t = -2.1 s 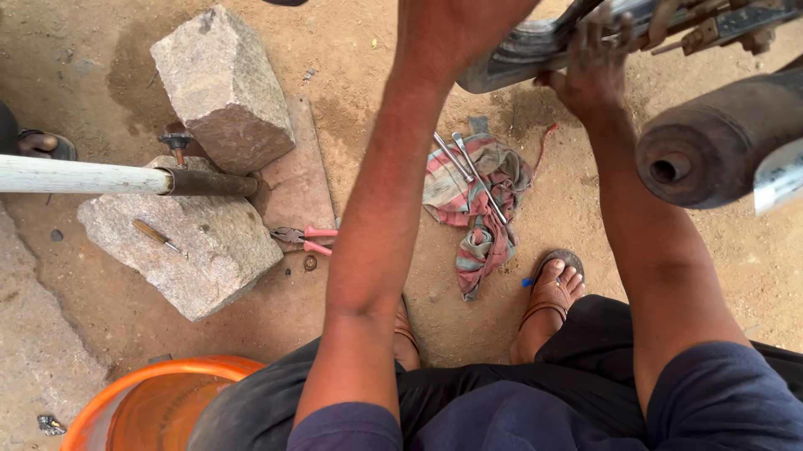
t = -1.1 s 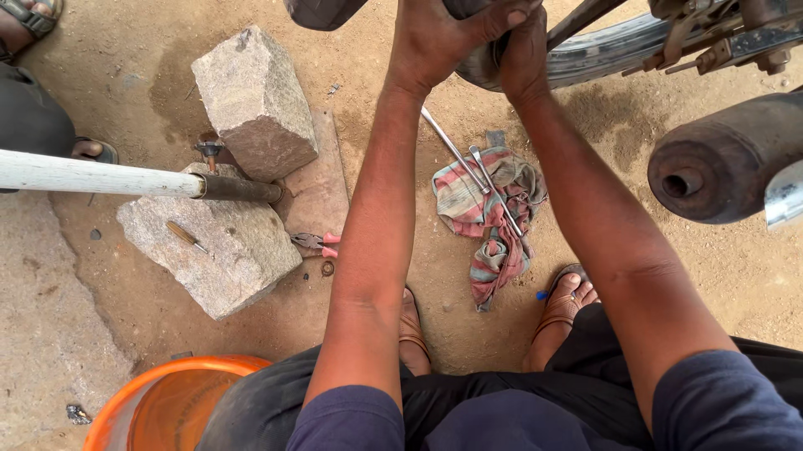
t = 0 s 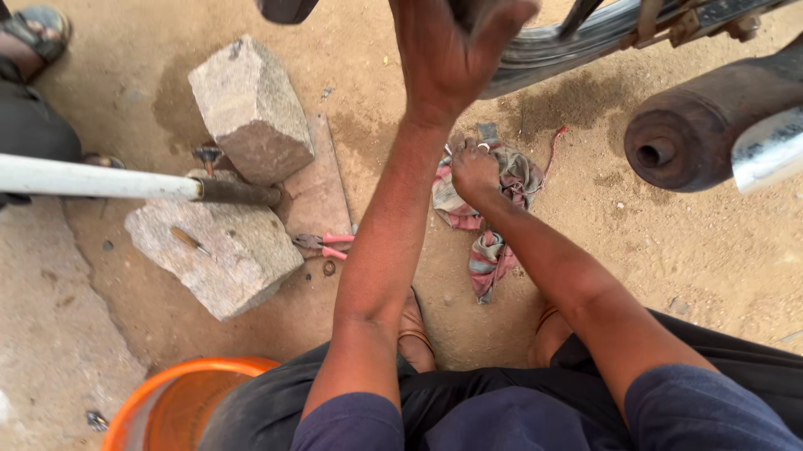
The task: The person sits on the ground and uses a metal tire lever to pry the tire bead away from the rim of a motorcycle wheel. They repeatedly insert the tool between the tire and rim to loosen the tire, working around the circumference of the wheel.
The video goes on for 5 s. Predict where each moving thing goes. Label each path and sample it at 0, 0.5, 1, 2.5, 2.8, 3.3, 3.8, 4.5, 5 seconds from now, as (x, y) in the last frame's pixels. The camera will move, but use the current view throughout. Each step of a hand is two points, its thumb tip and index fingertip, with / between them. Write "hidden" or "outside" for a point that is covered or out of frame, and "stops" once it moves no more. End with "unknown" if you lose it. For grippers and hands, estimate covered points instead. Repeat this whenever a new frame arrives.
long steel tire lever: (452, 153) (493, 132) (555, 39) (518, 67) (502, 84) (445, 108) (448, 121) (445, 135) (445, 135)
motorcycle rear wheel with black tire: (571, 31) (572, 16) hidden outside outside outside outside outside hidden
left hand: (523, 29)/outside outside unknown
right hand: (459, 163)/(463, 150) (516, 126)/(514, 124) (567, 58)/(567, 44) (555, 109)/(553, 80) (530, 128)/(524, 118) (436, 133)/(433, 127) (458, 130)/(469, 120) (462, 9)/outside (463, 89)/(497, 73)

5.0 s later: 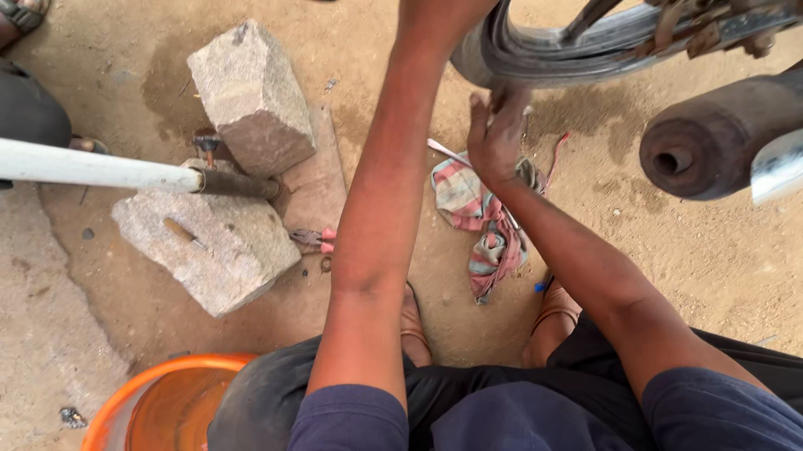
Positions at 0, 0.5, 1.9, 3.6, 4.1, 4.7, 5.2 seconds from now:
long steel tire lever: (462, 160) (460, 170) (544, 45) (441, 109) (489, 112) (556, 64) (547, 64)
right hand: (471, 106)/(505, 92) (465, 173)/(464, 160) (554, 56)/(543, 46) (424, 135)/(420, 138) (493, 140)/(500, 133) (565, 74)/(561, 64) (553, 70)/(549, 59)

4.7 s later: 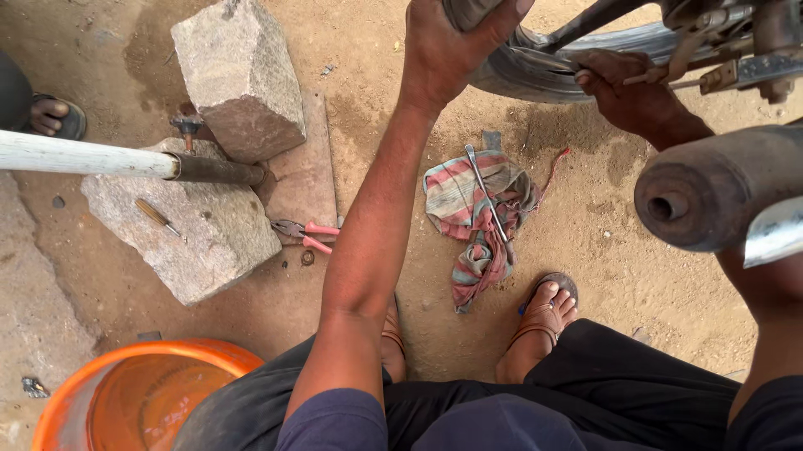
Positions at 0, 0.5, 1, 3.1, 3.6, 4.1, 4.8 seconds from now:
long steel tire lever: (568, 64) (559, 70) (557, 70) (454, 146) stops
motorcycle rear wheel with black tire: (583, 40) (588, 25) (576, 30) (618, 38) (603, 57) (601, 72) (609, 34)
left hand: (520, 17)/outside (526, 29)/outside (509, 31)/outside unknown
right hand: (578, 73)/(575, 61) (565, 69)/(562, 56) (570, 85)/(571, 55) (478, 11)/outside (445, 51)/outside (528, 104)/(589, 45) (461, 64)/(521, 27)

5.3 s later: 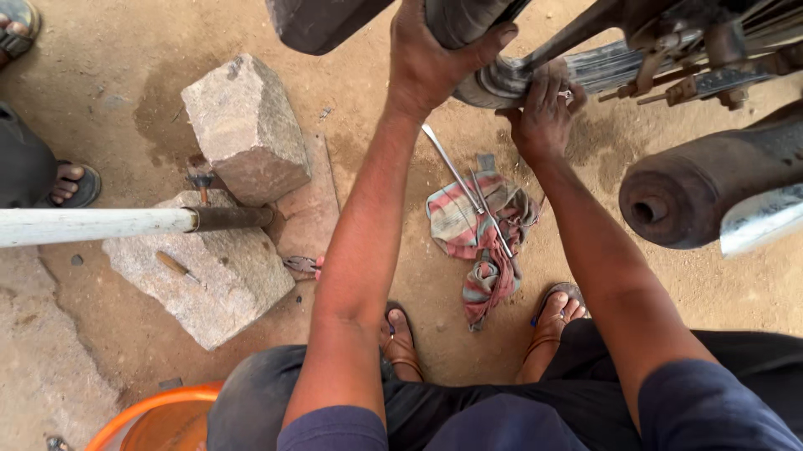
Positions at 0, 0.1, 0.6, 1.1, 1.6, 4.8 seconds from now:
long steel tire lever: (452, 168) (452, 168) (452, 154) (453, 146) hidden (425, 102)
motorcycle rear wheel with black tire: (565, 44) (559, 53) (570, 49) (565, 37) outside hidden
left hand: (505, 43)/outside (505, 50)/outside (492, 112)/(426, 16) outside outside unknown
right hand: (500, 113)/(540, 69) (501, 112)/(540, 74) (465, 177)/(471, 163) (469, 159)/(479, 153) (563, 87)/(568, 77) (383, 129)/(394, 118)

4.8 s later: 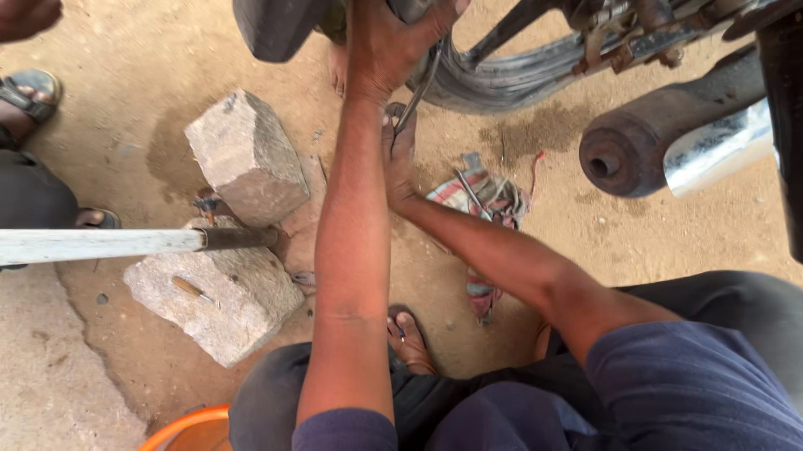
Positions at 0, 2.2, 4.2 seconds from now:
long steel tire lever: (413, 101) (498, 57) (424, 106)
right hand: (375, 129)/(385, 119) (524, 55)/(523, 62) (410, 143)/(404, 138)

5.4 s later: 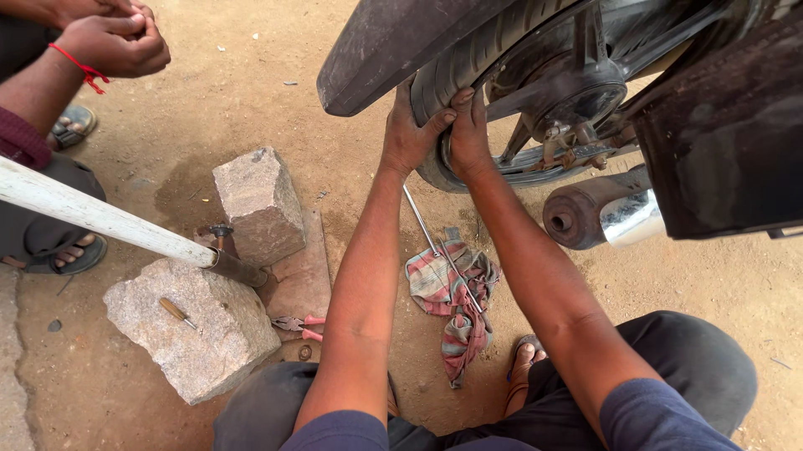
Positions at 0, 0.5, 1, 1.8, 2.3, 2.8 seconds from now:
long steel tire lever: (422, 222) (422, 222) (425, 207) (458, 211) (544, 168) (530, 165)
motorcycle rear wheel with black tire: (546, 90) (535, 91) (520, 93) (511, 125) (518, 137) (515, 142)
left hand: (452, 120)/(420, 72) (445, 137)/(399, 76) (469, 91)/(413, 47) (459, 125)/(417, 68) (476, 129)/(432, 60) (466, 133)/(424, 88)
right hand: (468, 93)/(457, 74) (426, 212)/(436, 205) (424, 244)/(436, 230) (442, 235)/(442, 228) (521, 196)/(529, 192) (508, 174)/(510, 170)

